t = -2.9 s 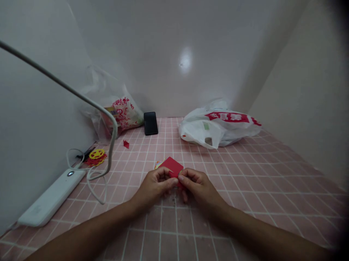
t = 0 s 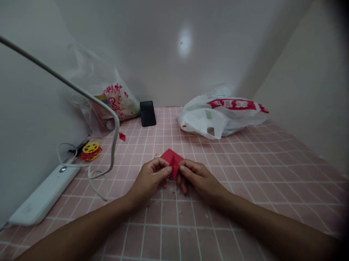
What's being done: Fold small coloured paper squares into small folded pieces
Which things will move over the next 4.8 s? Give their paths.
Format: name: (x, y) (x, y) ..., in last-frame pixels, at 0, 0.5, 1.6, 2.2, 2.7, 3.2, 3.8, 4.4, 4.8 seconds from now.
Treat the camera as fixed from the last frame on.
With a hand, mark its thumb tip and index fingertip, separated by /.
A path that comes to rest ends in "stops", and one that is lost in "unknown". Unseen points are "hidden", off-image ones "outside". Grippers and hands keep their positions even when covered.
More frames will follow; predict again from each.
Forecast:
small folded red paper: (175, 168) (176, 170) (172, 166) (175, 166) (178, 167) (175, 167) (178, 168) (181, 174) (181, 178)
left hand: (174, 168)/(169, 170) (176, 174)/(171, 176) (174, 169)/(170, 174) (175, 171)/(170, 173) (174, 169)/(174, 171) (174, 168)/(171, 172) (174, 171)/(173, 173) (171, 177)/(178, 176) (173, 179)/(177, 178)
right hand: (177, 167)/(179, 177) (178, 174)/(184, 180) (181, 177)/(176, 178) (178, 172)/(178, 174) (179, 169)/(180, 175) (177, 173)/(177, 168) (176, 176)/(177, 169) (180, 178)/(176, 169) (182, 182)/(177, 173)

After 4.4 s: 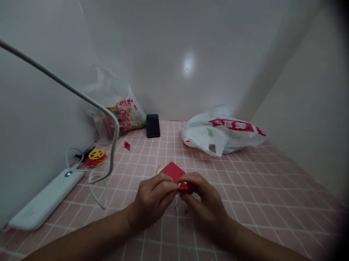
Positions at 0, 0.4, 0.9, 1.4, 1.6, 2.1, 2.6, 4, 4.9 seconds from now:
small folded red paper: (184, 188) (184, 192) (181, 191) (181, 189) (183, 191) (181, 194) (183, 193) (182, 200) (180, 196)
left hand: (174, 190)/(181, 189) (176, 192)/(180, 191) (177, 191)/(181, 187) (177, 188)/(178, 186) (184, 201)/(181, 189) (175, 190)/(179, 191) (174, 193)/(181, 196) (177, 199)/(182, 198) (178, 196)/(182, 197)
right hand: (182, 192)/(179, 182) (184, 196)/(181, 186) (182, 198)/(175, 189) (186, 192)/(177, 182) (189, 194)/(181, 181) (189, 198)/(183, 183) (189, 193)/(183, 179) (184, 199)/(183, 189) (185, 194)/(181, 195)

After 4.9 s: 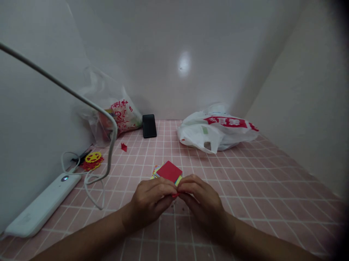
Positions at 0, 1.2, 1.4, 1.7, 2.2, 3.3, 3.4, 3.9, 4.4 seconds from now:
small folded red paper: (176, 195) (172, 190) (172, 191) (171, 186) (168, 184) (166, 183) (167, 183) stops
left hand: (174, 195)/(177, 196) (174, 181)/(170, 189) (176, 183)/(170, 188) (173, 179)/(170, 184) (172, 179)/(169, 184) (170, 177)/(166, 181) (171, 179)/(167, 183) (175, 182)/(172, 186) (176, 183)/(173, 189)
right hand: (181, 193)/(177, 194) (173, 189)/(178, 196) (172, 190)/(178, 198) (174, 186)/(177, 194) (173, 187)/(174, 197) (175, 185)/(178, 194) (175, 183)/(177, 193) (172, 186)/(177, 194) (173, 190)/(177, 195)

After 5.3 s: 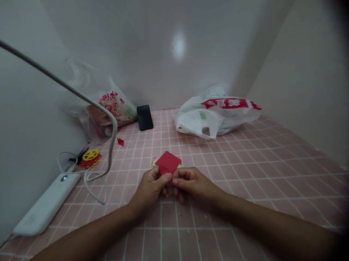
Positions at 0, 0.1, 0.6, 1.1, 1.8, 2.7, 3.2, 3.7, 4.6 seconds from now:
small folded red paper: (166, 174) (167, 174) (167, 175) (168, 176) (170, 176) (173, 173) (174, 178) stops
left hand: (174, 173)/(170, 178) (173, 174)/(171, 179) (170, 172)/(169, 178) (171, 172)/(169, 180) (168, 168)/(167, 178) (171, 170)/(168, 176) (175, 176)/(171, 180) stops
right hand: (170, 181)/(175, 188) (170, 180)/(175, 188) (169, 179)/(175, 187) (170, 178)/(175, 186) (173, 175)/(179, 179) (171, 174)/(175, 177) (173, 174)/(178, 175) (179, 160)/(182, 172) (174, 172)/(174, 172)

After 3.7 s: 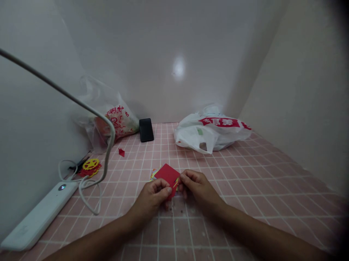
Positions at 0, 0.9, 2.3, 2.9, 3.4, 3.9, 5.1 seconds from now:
right hand: (178, 173)/(180, 185) (173, 185)/(173, 185) (174, 185)/(173, 193) (174, 186)/(173, 192) (176, 184)/(174, 193) (175, 187)/(173, 194) (174, 185)/(177, 192)

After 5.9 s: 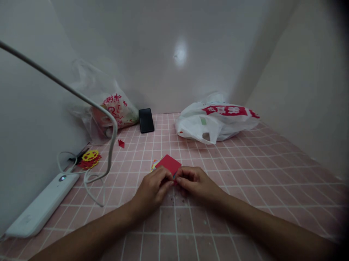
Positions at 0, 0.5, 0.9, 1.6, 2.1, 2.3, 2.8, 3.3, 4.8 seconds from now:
left hand: (171, 181)/(171, 186) (172, 182)/(172, 186) (171, 182)/(171, 185) (174, 180)/(169, 178) (170, 170)/(172, 174) (173, 173)/(169, 182) (175, 175)/(169, 186) (175, 175)/(169, 186) (172, 179)/(168, 186)

